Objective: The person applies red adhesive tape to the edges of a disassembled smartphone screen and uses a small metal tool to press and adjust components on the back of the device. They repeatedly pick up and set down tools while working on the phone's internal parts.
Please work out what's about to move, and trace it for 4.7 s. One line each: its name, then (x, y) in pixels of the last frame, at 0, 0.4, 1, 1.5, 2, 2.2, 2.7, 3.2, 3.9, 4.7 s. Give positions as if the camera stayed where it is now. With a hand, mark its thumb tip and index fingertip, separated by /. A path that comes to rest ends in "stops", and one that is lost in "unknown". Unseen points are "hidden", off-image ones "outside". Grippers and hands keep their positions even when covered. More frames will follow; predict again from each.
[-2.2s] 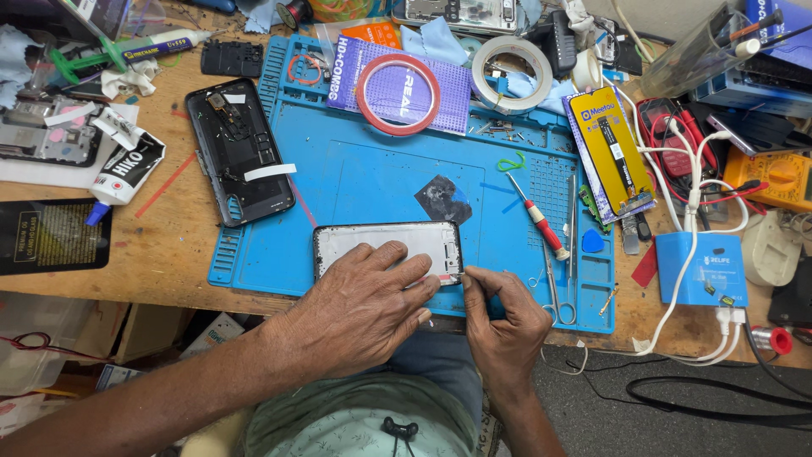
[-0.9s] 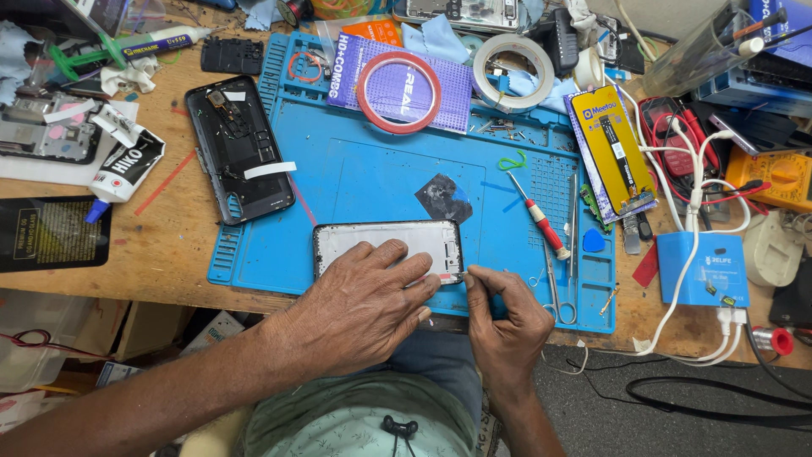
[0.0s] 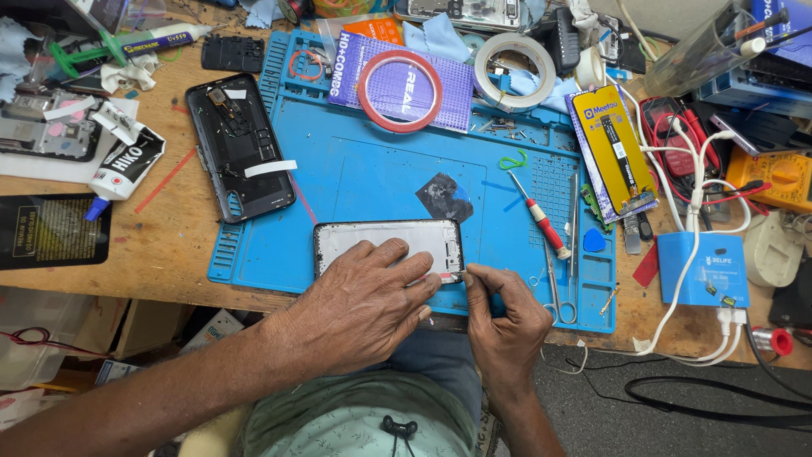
small metal blade tool: (462, 273) (464, 272) (461, 272) (461, 272) (461, 272) (459, 272) (459, 274) (460, 273) (467, 272) (489, 281)
left hand: (429, 320)/(428, 285) (427, 320)/(428, 283) (426, 319)/(426, 285) (425, 319)/(425, 285) (427, 319)/(426, 283) (426, 319)/(423, 285) (425, 317)/(424, 284) (425, 315)/(424, 284) (421, 301)/(429, 279) (414, 288)/(444, 271)
right hand: (465, 276)/(470, 267) (469, 275)/(473, 267) (464, 276)/(468, 268) (464, 275)/(469, 268) (464, 274)/(470, 267) (464, 274)/(469, 267) (464, 277)/(467, 270) (463, 275)/(469, 268) (474, 274)/(478, 265) (496, 284)/(503, 276)

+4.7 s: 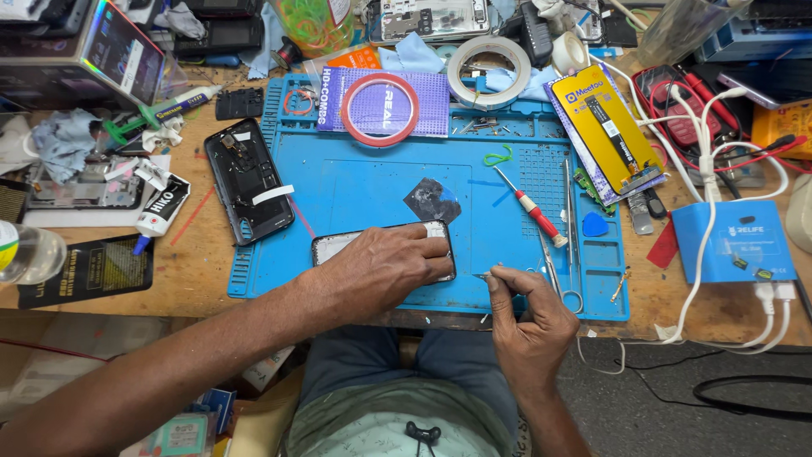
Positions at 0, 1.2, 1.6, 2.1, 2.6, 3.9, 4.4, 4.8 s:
small metal blade tool: (483, 275) (446, 273) (443, 275) (455, 272) (468, 267) stops
left hand: (413, 290)/(439, 270) (383, 293)/(420, 274) (389, 288)/(423, 271) (433, 281)/(430, 267) (432, 278)/(438, 269) (411, 272)/(411, 258) (432, 276)/(442, 266) (435, 277)/(430, 260)
right hand: (491, 278)/(497, 270) (454, 274)/(456, 261) (456, 276)/(457, 266) (465, 272)/(469, 263) (479, 270)/(484, 261) stops

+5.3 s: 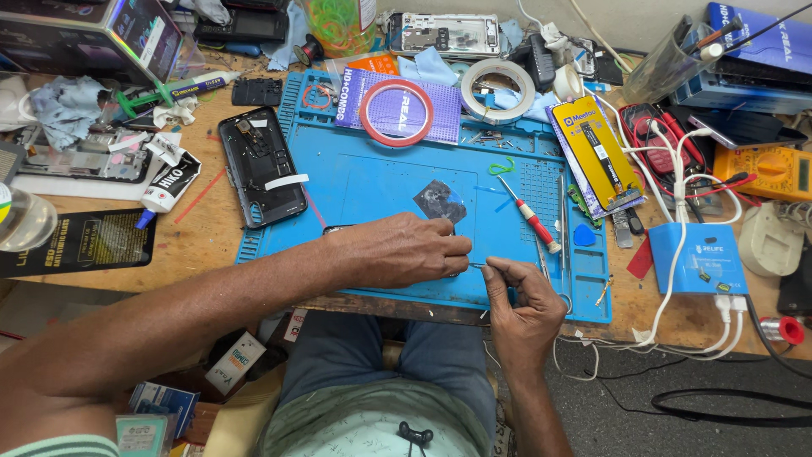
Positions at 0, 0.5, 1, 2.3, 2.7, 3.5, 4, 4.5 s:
small metal blade tool: (478, 264) (480, 264) (471, 264) (532, 252) (532, 252) (532, 252) (532, 252) hidden
yellow Meetoo replacement screen: (598, 154) (598, 154) (598, 154) (596, 143) (638, 147) (452, 359) (586, 262) (530, 223)
left hand: (440, 273)/(449, 261) (416, 267)/(422, 250) (401, 269)/(417, 256) (220, 252)/(220, 230) (170, 317)/(149, 284) (428, 345)/(449, 331) (258, 297)/(288, 245) (253, 254)/(296, 236)
right hand: (487, 269)/(492, 260) (488, 269)/(494, 260) (482, 269)/(487, 259) (588, 196)/(637, 137) (627, 189)/(695, 119) (459, 337)/(486, 283) (551, 285)/(538, 252) (529, 257)/(503, 219)

